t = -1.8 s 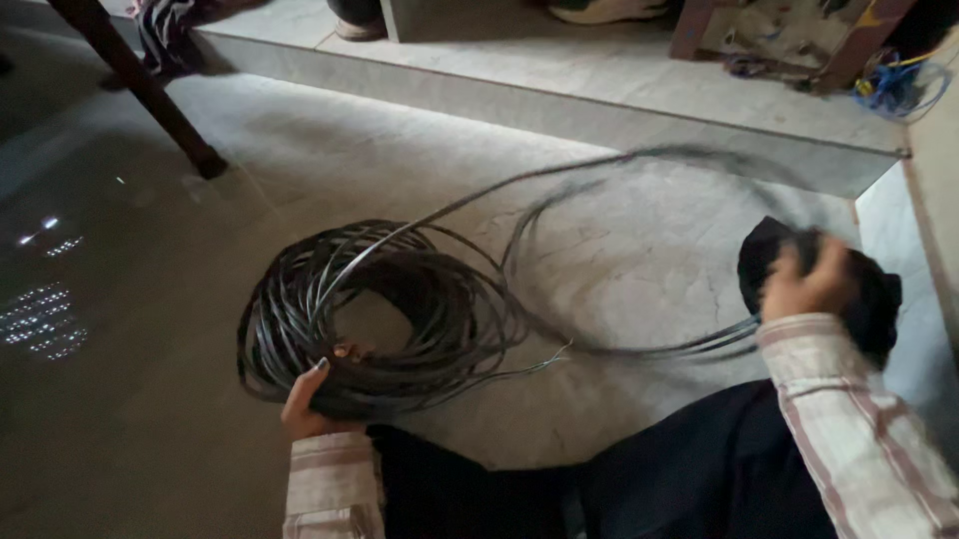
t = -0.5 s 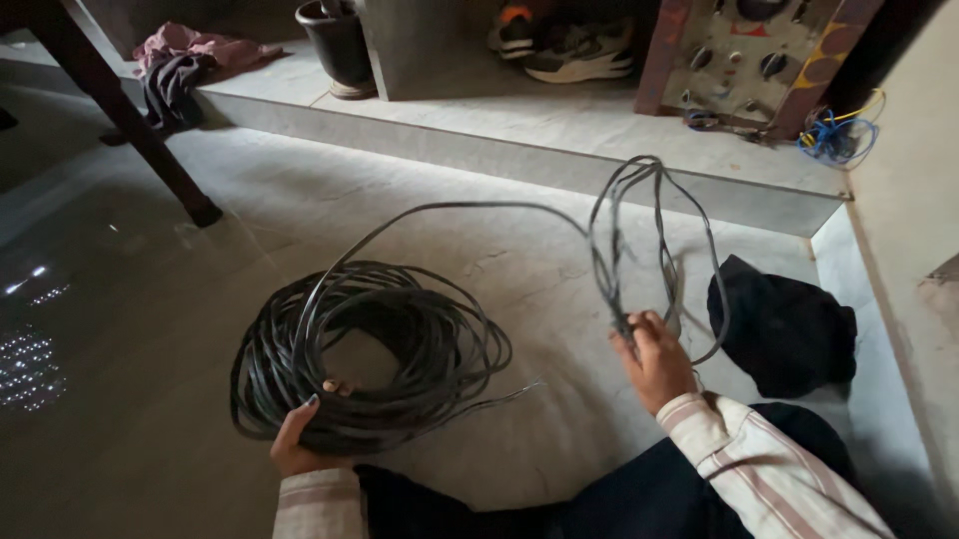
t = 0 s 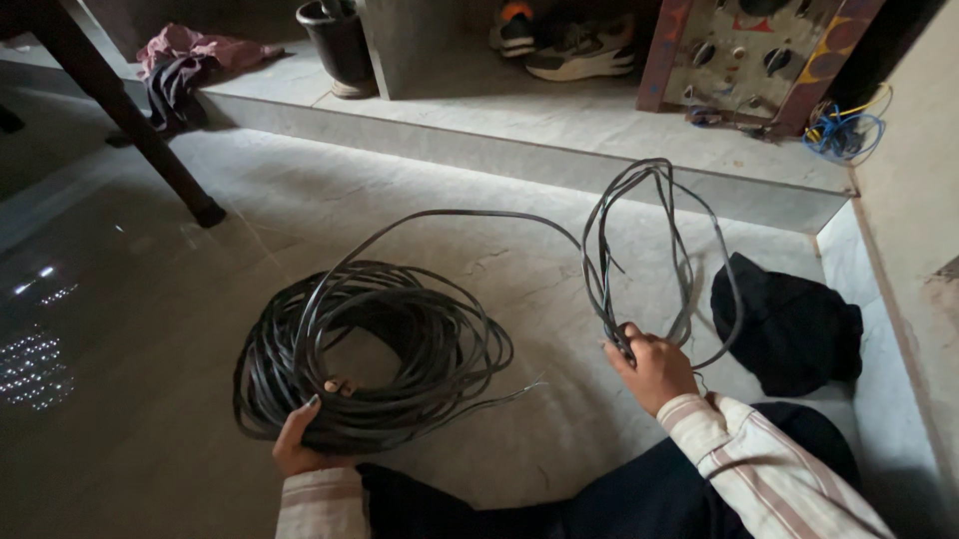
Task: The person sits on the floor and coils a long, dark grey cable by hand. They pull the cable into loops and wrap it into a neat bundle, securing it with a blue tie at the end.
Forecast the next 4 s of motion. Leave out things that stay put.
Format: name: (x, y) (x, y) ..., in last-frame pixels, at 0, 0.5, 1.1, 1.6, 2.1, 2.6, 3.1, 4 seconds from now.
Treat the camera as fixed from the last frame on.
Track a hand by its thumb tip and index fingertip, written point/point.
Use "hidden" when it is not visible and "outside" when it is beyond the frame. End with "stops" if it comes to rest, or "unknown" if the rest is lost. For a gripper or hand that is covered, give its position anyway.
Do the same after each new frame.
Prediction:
right hand: (607, 345)/(624, 341) (607, 347)/(623, 341) (852, 184)/(861, 187) (788, 308)/(830, 279) (631, 422)/(602, 349) (603, 313)/(591, 314) (715, 251)/(711, 245) (632, 408)/(600, 384)

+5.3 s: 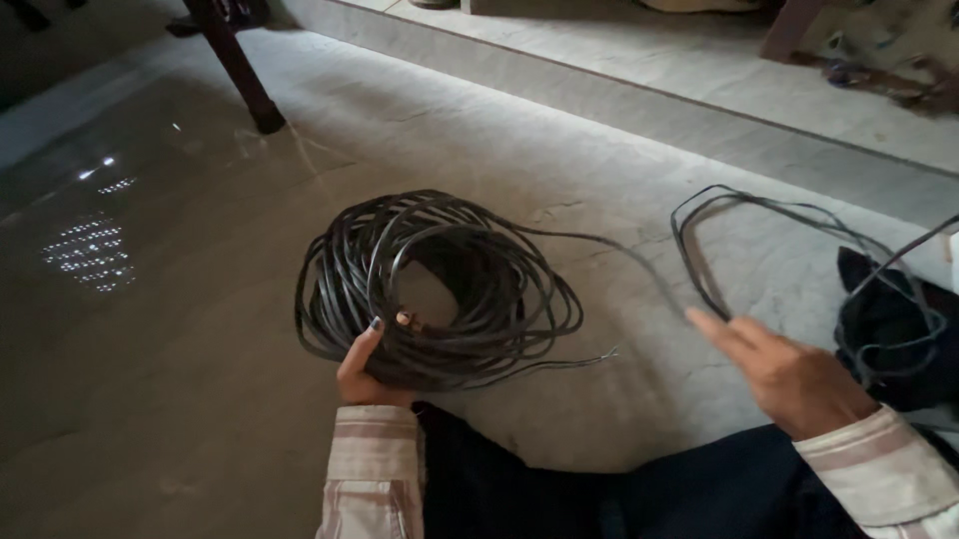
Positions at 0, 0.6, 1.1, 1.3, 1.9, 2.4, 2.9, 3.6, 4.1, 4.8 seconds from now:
left hand: (374, 328)/(394, 317) (409, 357)/(402, 337) (427, 353)/(424, 335) (403, 337)/(427, 315) (405, 330)/(431, 315) (408, 336)/(438, 312) (427, 338)/(455, 328) (399, 328)/(419, 318) (387, 344)/(399, 344) (386, 346)/(408, 337)
right hand: (767, 359)/(696, 305) (527, 354)/(518, 342) (509, 356)/(509, 345) (494, 348)/(499, 338) (513, 380)/(521, 366) (443, 345)/(450, 316) (452, 327)/(476, 280) (724, 283)/(738, 266) (794, 363)/(782, 346) (728, 347)/(691, 322)

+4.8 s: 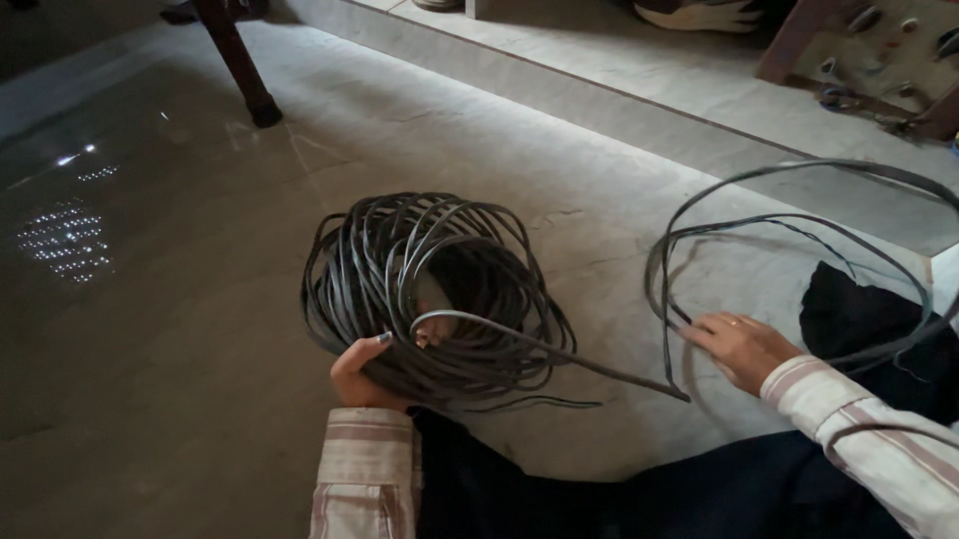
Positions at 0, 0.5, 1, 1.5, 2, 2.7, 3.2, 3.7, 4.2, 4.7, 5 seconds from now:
long dark grey cable: (432, 296) (436, 303) (438, 301) (433, 301) (432, 302) (433, 299) (443, 305) (444, 303) (446, 302) (454, 305) (446, 297)
left hand: (378, 345)/(401, 336) (379, 352)/(410, 341) (375, 344)/(388, 338) (379, 343)/(405, 332) (372, 348)/(403, 338) (368, 336)/(400, 326) (386, 339)/(408, 331) (385, 344)/(416, 314) (374, 345)/(410, 313) (397, 335)/(425, 317) (391, 325)/(421, 305)
right hand: (716, 353)/(681, 327) (719, 331)/(690, 299) (916, 207)/(921, 137) (953, 253)/outside (933, 393)/(935, 360) (729, 486)/(690, 422) (855, 260)/(836, 252) (746, 157)/(744, 129) (634, 129)/(634, 130) (601, 209)/(611, 202) (612, 229)/(638, 158)

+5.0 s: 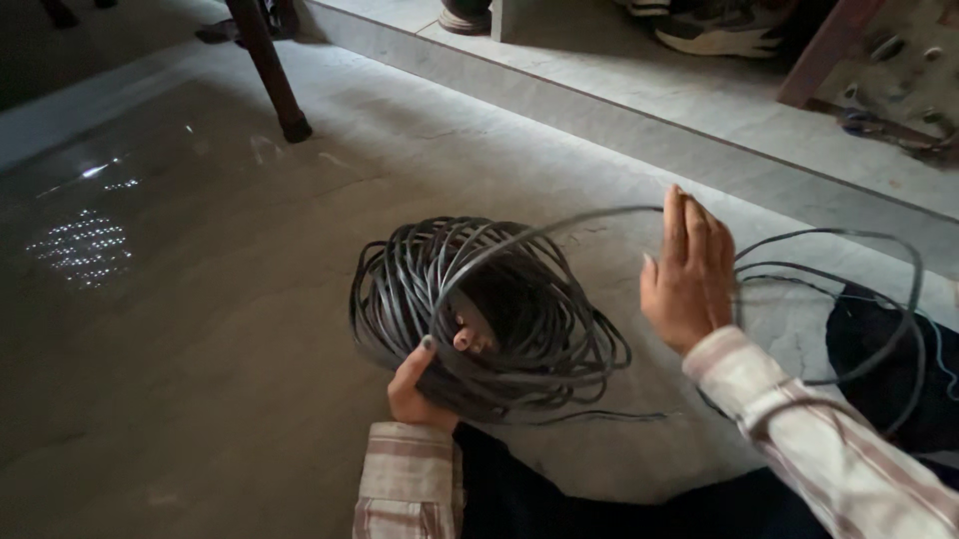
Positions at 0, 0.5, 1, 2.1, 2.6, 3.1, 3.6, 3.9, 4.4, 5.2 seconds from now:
long dark grey cable: (482, 317) (526, 318) (585, 364) (500, 317) (490, 319) (488, 367) (492, 369) (465, 316) (453, 323) (467, 325)
left hand: (427, 344)/(456, 324) (486, 289)/(524, 288) (562, 291)/(629, 307) (412, 222)/(446, 226) (376, 232)/(415, 232) (419, 305)/(468, 268) (422, 334)/(453, 320) (357, 250)/(389, 249) (357, 259)/(390, 251) (354, 248)/(386, 251)
right hand: (646, 256)/(676, 188) (596, 295)/(614, 232) (590, 249)/(619, 238) (686, 310)/(674, 272) (760, 348)/(743, 299) (703, 288)/(698, 273) (669, 325)/(659, 289) (710, 387)/(714, 381) (864, 464)/(863, 455) (754, 342)/(740, 333)

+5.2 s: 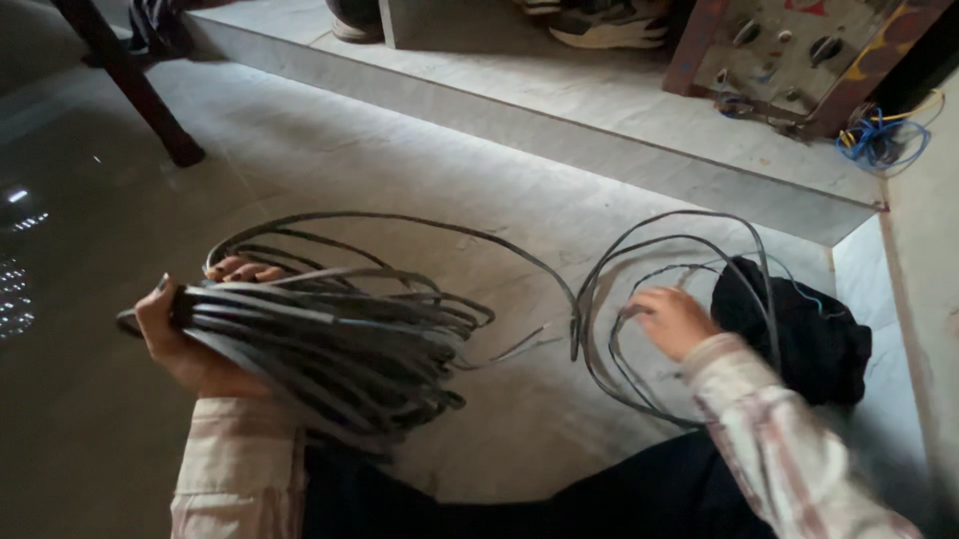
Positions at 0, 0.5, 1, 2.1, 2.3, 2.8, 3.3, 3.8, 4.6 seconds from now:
long dark grey cable: (330, 341) (335, 340) (343, 331) (322, 336) (333, 342) (330, 358) (332, 363) (332, 379) (273, 420)
left hand: (157, 281)/(206, 279) (178, 274)/(230, 259) (186, 273)/(239, 263) (176, 275)/(217, 278) (173, 278)/(222, 282) (159, 289)/(218, 277) (147, 310)/(209, 302) (131, 351)/(208, 320) outside/(73, 372)
right hand: (640, 318)/(628, 311) (584, 348)/(591, 334) (592, 380)/(599, 365) (662, 270)/(649, 252) (623, 280)/(607, 275) (576, 387)/(571, 385) (619, 333)/(605, 329) (583, 275)/(582, 273) (650, 313)/(650, 295)

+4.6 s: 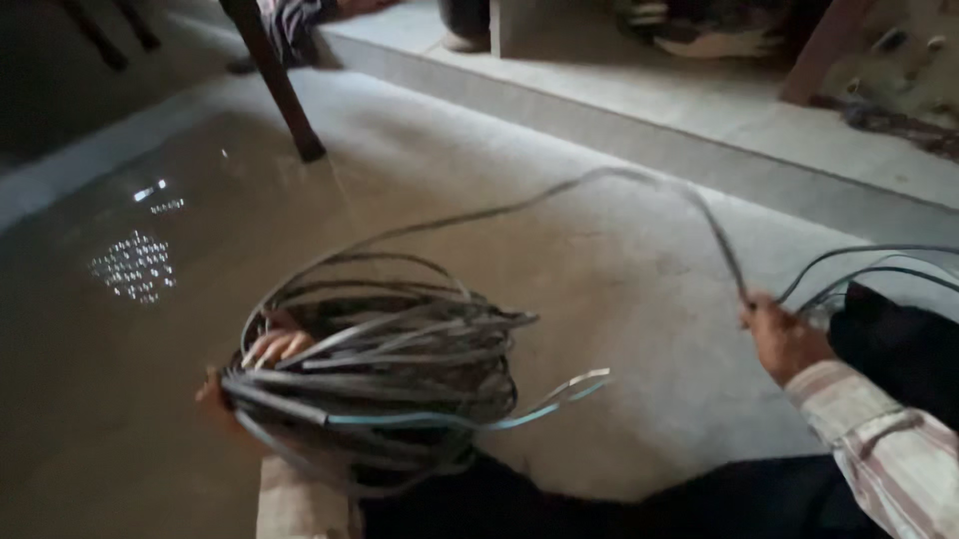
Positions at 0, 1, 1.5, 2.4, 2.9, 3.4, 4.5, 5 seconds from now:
long dark grey cable: (382, 377) (486, 351) (497, 367) (449, 361) (453, 358) (435, 300) (464, 337) (478, 349)
left hand: (163, 378)/(241, 313) (436, 280)/(490, 261) (469, 306)/(510, 310) (336, 347)/(399, 318) (318, 335)/(388, 296) (302, 225)/(364, 224) (393, 270)/(469, 256) (426, 282)/(457, 278)
right hand: (749, 319)/(750, 300) (641, 327)/(604, 320) (558, 345)/(558, 340) (670, 271)/(671, 280) (710, 282)/(702, 306) outside (604, 338)/(591, 330) (506, 294)/(518, 289)

